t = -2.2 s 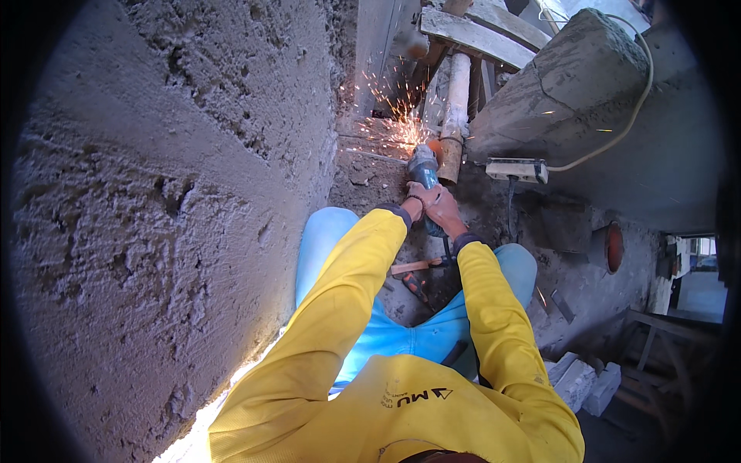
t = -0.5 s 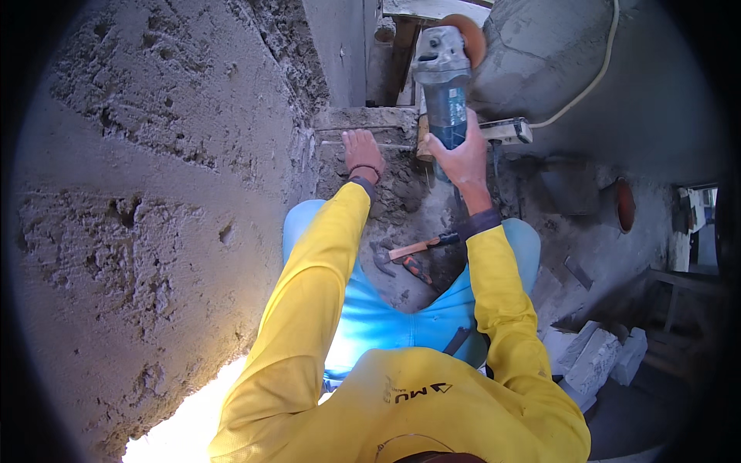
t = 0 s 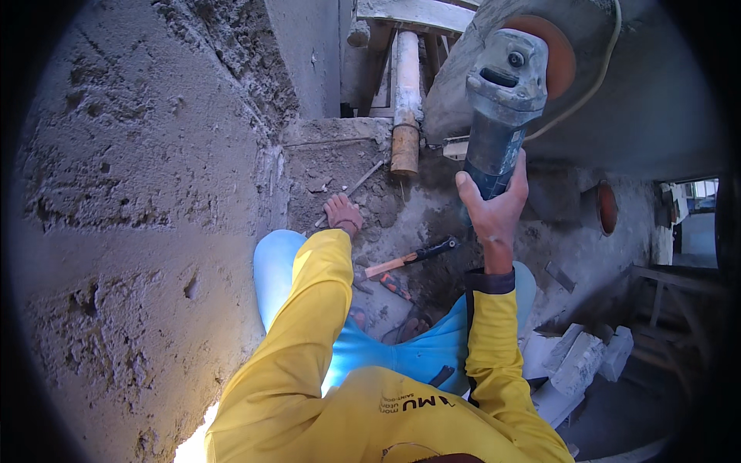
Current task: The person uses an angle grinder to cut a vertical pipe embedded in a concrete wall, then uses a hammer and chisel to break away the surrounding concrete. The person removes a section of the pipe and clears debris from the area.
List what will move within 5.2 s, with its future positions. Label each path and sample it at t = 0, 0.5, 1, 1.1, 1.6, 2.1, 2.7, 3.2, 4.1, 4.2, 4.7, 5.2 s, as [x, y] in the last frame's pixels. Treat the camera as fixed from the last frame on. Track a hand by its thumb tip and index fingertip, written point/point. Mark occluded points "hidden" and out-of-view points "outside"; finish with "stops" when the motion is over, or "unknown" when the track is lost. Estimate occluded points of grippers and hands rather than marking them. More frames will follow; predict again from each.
angle grinder: [504, 116] [491, 112] [476, 119] [465, 112] [531, 88] [646, 264] [629, 293] [623, 301] [599, 377] [596, 372] [586, 384] [589, 386]
thin metal rod: [351, 191] [332, 138] [324, 141] [329, 139] [317, 115] [445, 149] hidden hidden hidden hidden hidden hidden
white power strip: [459, 149] [459, 149] [459, 149] [459, 149] [459, 149] [459, 149] [459, 149] [459, 149] [459, 149] [459, 149] [459, 149] [521, 156]
left hand: [356, 204]/[342, 195] [330, 143]/[324, 140] [321, 141]/[321, 138] [317, 141]/[318, 138] [309, 127]/[301, 127] [435, 181]/[429, 176] [604, 187]/[622, 176] [422, 186]/[425, 173] [347, 177]/[328, 173] [348, 179]/[328, 176] [421, 165]/[415, 163] [470, 151]/[463, 120]
right hand: [463, 172]/[494, 141] [448, 170]/[481, 138] [446, 183]/[488, 142] [442, 185]/[485, 140] [494, 180]/[546, 137] [620, 251]/[629, 248] [620, 280]/[621, 279] [615, 295]/[613, 295] [574, 380]/[588, 392] [573, 377]/[587, 388] [573, 384]/[580, 396] [604, 340]/[612, 341]

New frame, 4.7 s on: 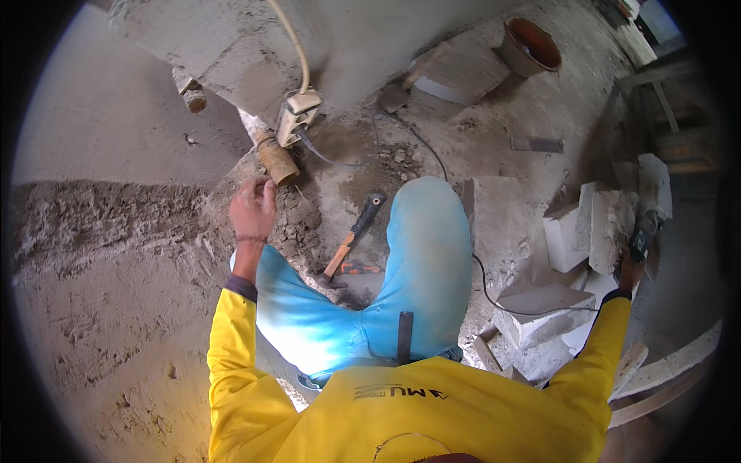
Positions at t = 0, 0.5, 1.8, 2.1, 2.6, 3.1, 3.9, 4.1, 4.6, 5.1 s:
angle grinder: [643, 240] [636, 254] stops
white power strip: [296, 118] [303, 115] [333, 115] [348, 97] [325, 118] stops
claw hammer with orange and black handle: [348, 241] [348, 241] [348, 241] [348, 241] [348, 241] [348, 241] [348, 241] [355, 242] [376, 241] [444, 205]
left hand: [269, 182]/[267, 182] [300, 131]/[282, 109] [349, 106]/[342, 113] [357, 99]/[342, 90] [297, 182]/[279, 162] [285, 219]/[278, 202] [345, 248]/[340, 240] [367, 246]/[360, 232] [370, 253]/[367, 240] [365, 274]/[370, 264]
right hand: [627, 248]/[644, 254] [616, 198]/[628, 192] [362, 149]/[391, 150] [552, 109]/[569, 113] [487, 240]/[497, 234] [475, 245]/[473, 241] [504, 224]/[508, 202] [446, 186]/[444, 173] [399, 239]/[391, 225] [447, 225]/[458, 214]

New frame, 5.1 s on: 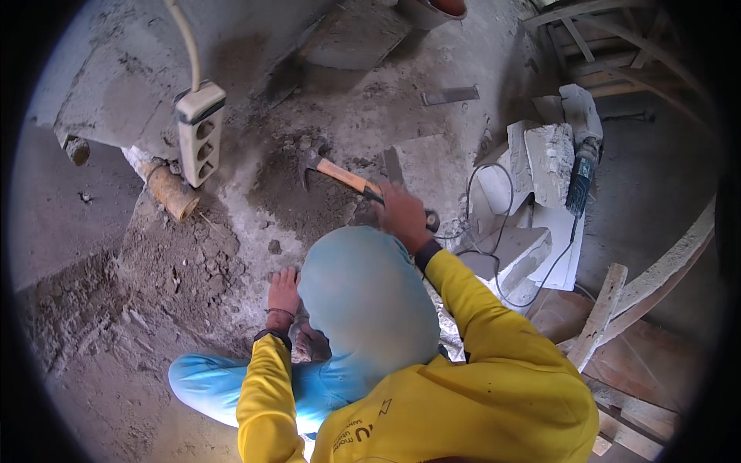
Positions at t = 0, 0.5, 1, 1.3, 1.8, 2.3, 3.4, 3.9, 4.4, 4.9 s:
claw hammer with orange and black handle: [361, 185] [386, 149] [386, 149] [386, 149] [386, 149] [374, 136] [236, 227] [263, 259] [239, 262] [223, 259]
flat steel chisel bar: [450, 95] [450, 95] [436, 86] [421, 77] [229, 261] [168, 257] [163, 267] stops
left hand: [300, 285]/[300, 272] [327, 272]/[324, 262] [277, 283]/[274, 270] [269, 246]/[258, 220] [244, 268]/[254, 263] [168, 255]/[173, 248] [163, 263]/[163, 252] [156, 268]/[159, 259] stops
right hand: [371, 207]/[379, 191] [446, 104]/[444, 87] [454, 95]/[448, 86] [444, 72]/[437, 60] [382, 147]/[379, 126] [376, 158]/[383, 153] [223, 274]/[224, 260] [230, 305]/[227, 292] [224, 307]/[220, 299] [225, 293]/[223, 283]

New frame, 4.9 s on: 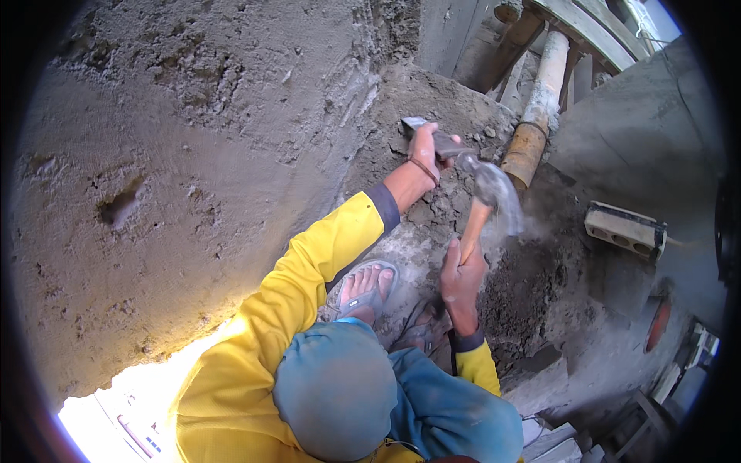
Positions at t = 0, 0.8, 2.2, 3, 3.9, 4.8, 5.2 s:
claw hammer with orange and black handle: [472, 231] [482, 254] [644, 95] [578, 98] [536, 110] [601, 291] [625, 291]
flat steel chisel bar: [438, 139] [432, 148] [451, 67] [450, 70] [448, 71] [473, 189] [390, 236]
left hand: [432, 124]/[440, 129] [430, 149]/[425, 134] [468, 62]/[463, 57] [465, 65]/[463, 57] [466, 52]/[459, 47] [445, 194]/[446, 180] [459, 304]/[470, 285]
right hand: [456, 251]/[462, 244] [465, 264]/[466, 265] [627, 79]/[612, 62] [572, 66]/[561, 83] [524, 90]/[520, 106] [628, 236]/[614, 233] [620, 286]/[611, 277]

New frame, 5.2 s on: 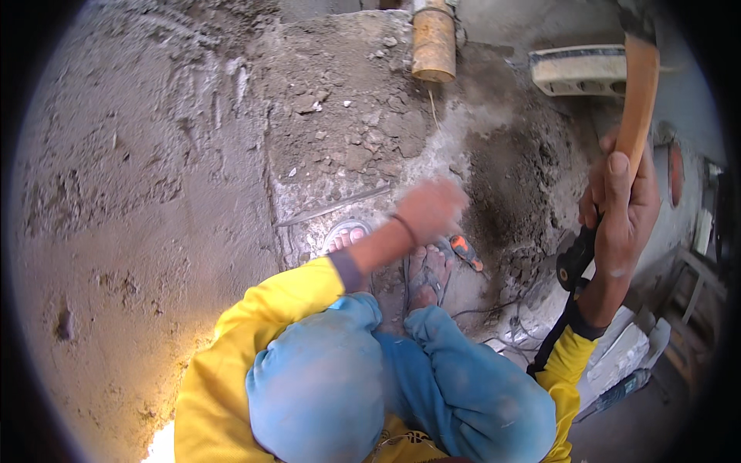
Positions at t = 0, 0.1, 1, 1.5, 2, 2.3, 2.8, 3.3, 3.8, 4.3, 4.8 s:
claw hammer with orange and black handle: [628, 150] [629, 148] [408, 154] [361, 189] [337, 197] [317, 195] [310, 195] [311, 201] [310, 198] [319, 204] [318, 207]
orange and black screwdriver: [465, 251] [472, 260] [349, 129] [331, 168] [304, 180] [283, 182] [284, 193] [285, 194] [285, 192] [294, 189] [291, 189]
pointed trowel with wooden handle: hidden hidden hidden hidden hidden [420, 109] [354, 92] [359, 38] [381, 111] outside [442, 16]
left hand: [447, 231]/[449, 207] [461, 257]/[472, 238] [344, 118]/[366, 123] [352, 171]/[351, 171] [337, 178]/[329, 176] [319, 174]/[304, 175] [315, 190]/[298, 184] stops
right hand: [619, 147]/[601, 138] [618, 151]/[600, 142] [398, 164]/[410, 144] [588, 133]/[592, 117] [596, 170]/[597, 148] [431, 143]/[429, 120] [379, 115]/[372, 98] [368, 76]/[370, 51] [400, 156]/[398, 123] [415, 40]/[441, 6] [421, 48]/[448, 21]

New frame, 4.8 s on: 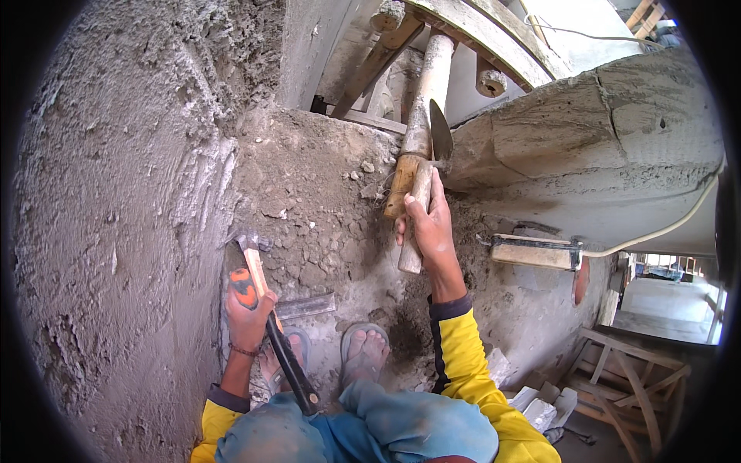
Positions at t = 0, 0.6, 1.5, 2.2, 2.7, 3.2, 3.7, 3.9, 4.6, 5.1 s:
orange and black screwdriver: [243, 289] [252, 291] [258, 294] [251, 299] stops
pointed trowel with wooden handle: [432, 168] [429, 171] [415, 140] [400, 78] [382, 191] [392, 205] [391, 204] [390, 204] [387, 201] [375, 206]
left hand: [270, 294]/[251, 281] [270, 294]/[259, 284] [275, 296]/[262, 291] [274, 301]/[261, 299] [268, 303]/[245, 294] [269, 302]/[254, 296] [268, 301]/[247, 292] stops
right hand: [406, 198]/[431, 169] [403, 203]/[429, 175] [390, 179]/[408, 160] [391, 113]/[406, 111] [395, 221]/[405, 199] [399, 218]/[412, 205] [397, 216]/[411, 207] [396, 218]/[411, 206] [398, 217]/[411, 206] [394, 227]/[406, 210]

